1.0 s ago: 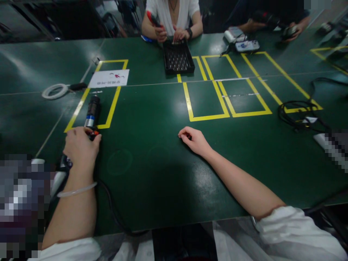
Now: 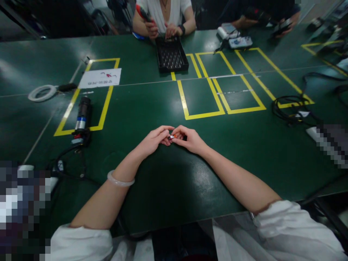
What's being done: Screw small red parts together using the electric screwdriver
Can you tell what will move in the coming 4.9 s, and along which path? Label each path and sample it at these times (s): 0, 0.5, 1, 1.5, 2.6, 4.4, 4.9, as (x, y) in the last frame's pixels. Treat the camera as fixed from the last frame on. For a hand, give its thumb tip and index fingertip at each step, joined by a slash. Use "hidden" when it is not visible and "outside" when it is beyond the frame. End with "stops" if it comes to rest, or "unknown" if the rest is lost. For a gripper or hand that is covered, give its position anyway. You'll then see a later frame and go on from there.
black electric screwdriver with blue label: (82, 120) (82, 120) (82, 120) (82, 120) (82, 120) (84, 121) (150, 117)
left hand: (172, 132)/(174, 130) (172, 135)/(172, 138) (174, 141)/(171, 137) (173, 141)/(171, 134) (173, 140)/(171, 136) (100, 138)/(90, 134) (157, 140)/(149, 124)

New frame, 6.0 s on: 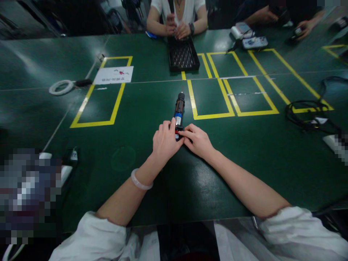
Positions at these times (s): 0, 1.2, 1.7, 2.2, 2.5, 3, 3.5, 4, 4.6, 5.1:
black electric screwdriver with blue label: (179, 116) (99, 114) (98, 114) (98, 115) (98, 115) (98, 115) (98, 115) (98, 115) (99, 114) (126, 115)
small red and orange part with metal band: (179, 133) (101, 130) (100, 125) (178, 139) stops
left hand: (183, 136)/(174, 119) (108, 132)/(94, 122) (105, 126)/(100, 124) (179, 140)/(179, 123) (174, 133)/(177, 133) (178, 140)/(177, 136) (178, 141)/(176, 137) (178, 141)/(176, 137) (108, 132)/(95, 124) unknown
right hand: (184, 137)/(178, 135) (183, 137)/(178, 136) (183, 137)/(177, 135) (179, 143)/(176, 137) stops

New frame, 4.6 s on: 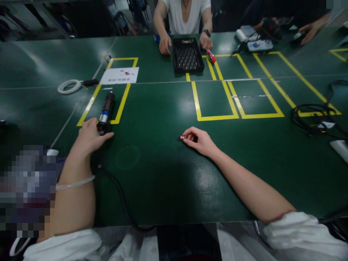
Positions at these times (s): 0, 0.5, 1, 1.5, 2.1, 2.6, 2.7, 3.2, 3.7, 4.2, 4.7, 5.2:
black electric screwdriver with blue label: (105, 113) (130, 115) (166, 118) (179, 119) (178, 118) (168, 118) (159, 117) (118, 114) (113, 111) stops
small red and orange part with metal band: (183, 137) (182, 138) (183, 135) (183, 136) (183, 136) (166, 136) (157, 135) (116, 130) (111, 128) (115, 123) (183, 139) (183, 137)
right hand: (184, 141)/(183, 137) (184, 141)/(182, 138) (185, 138)/(184, 134) (185, 138)/(184, 137) (191, 137)/(186, 135) (190, 136)/(186, 133) (190, 136)/(186, 133) (189, 136)/(185, 134) (189, 137)/(185, 133) (189, 136)/(185, 134) (183, 143)/(181, 138) (184, 141)/(182, 136)

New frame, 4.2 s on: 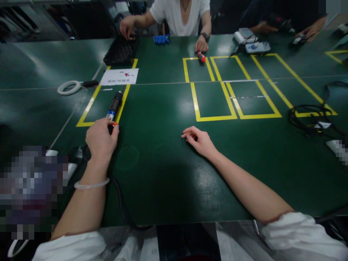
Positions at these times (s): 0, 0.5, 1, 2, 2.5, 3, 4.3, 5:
black electric screwdriver with blue label: (113, 112) (113, 112) (113, 112) (113, 112) (112, 113) (129, 114) (177, 119) (178, 119)
small red and orange part with metal band: (115, 124) (181, 139) (182, 138) (181, 137) (181, 138) (181, 137) stops
left hand: (120, 126)/(116, 124) (183, 137)/(185, 129) (182, 138)/(181, 138) (181, 141)/(179, 136) (117, 132)/(107, 121) (141, 136)/(130, 124) (181, 144)/(175, 126) (184, 140)/(175, 125)
right hand: (187, 137)/(183, 134) (182, 143)/(180, 139) (182, 141)/(181, 137) (183, 141)/(183, 138) (183, 141)/(183, 138) (183, 140)/(183, 137) (184, 138)/(184, 136) (190, 135)/(184, 133)

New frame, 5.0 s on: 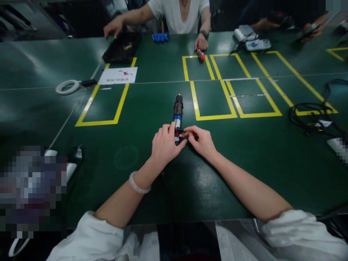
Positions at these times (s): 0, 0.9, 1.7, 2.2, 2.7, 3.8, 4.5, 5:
black electric screwdriver with blue label: (177, 118) (131, 114) (104, 113) stops
small red and orange part with metal band: (183, 135) (131, 130) (104, 123) (181, 138) stops
left hand: (184, 140)/(175, 124) (137, 130)/(126, 120) (111, 124)/(105, 123) (181, 136)/(185, 126) (182, 137)/(181, 138) (182, 141)/(180, 137) (180, 134)/(181, 134) (181, 139)/(179, 133)
right hand: (190, 134)/(183, 132) (186, 137)/(181, 136) (185, 137)/(181, 137) (181, 142)/(179, 137) stops

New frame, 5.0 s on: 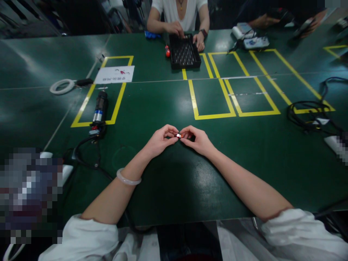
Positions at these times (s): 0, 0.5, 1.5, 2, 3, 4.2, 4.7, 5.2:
black electric screwdriver with blue label: (99, 114) (99, 114) (107, 113) (151, 115) (180, 117) (117, 114) (102, 113) (100, 112)
small red and orange part with metal band: (179, 136) (180, 135) (180, 136) (181, 134) (184, 133) (118, 130) (105, 128) (119, 120)
left hand: (179, 139)/(178, 133) (172, 131)/(172, 127) (119, 132)/(107, 125) (158, 136)/(149, 121) (183, 139)/(176, 120) (125, 130)/(111, 120) (109, 128)/(97, 119) (126, 123)/(121, 122)
right hand: (181, 140)/(180, 135) (182, 138)/(181, 135) (183, 139)/(181, 136) (183, 138)/(182, 134) (190, 133)/(184, 132) stops

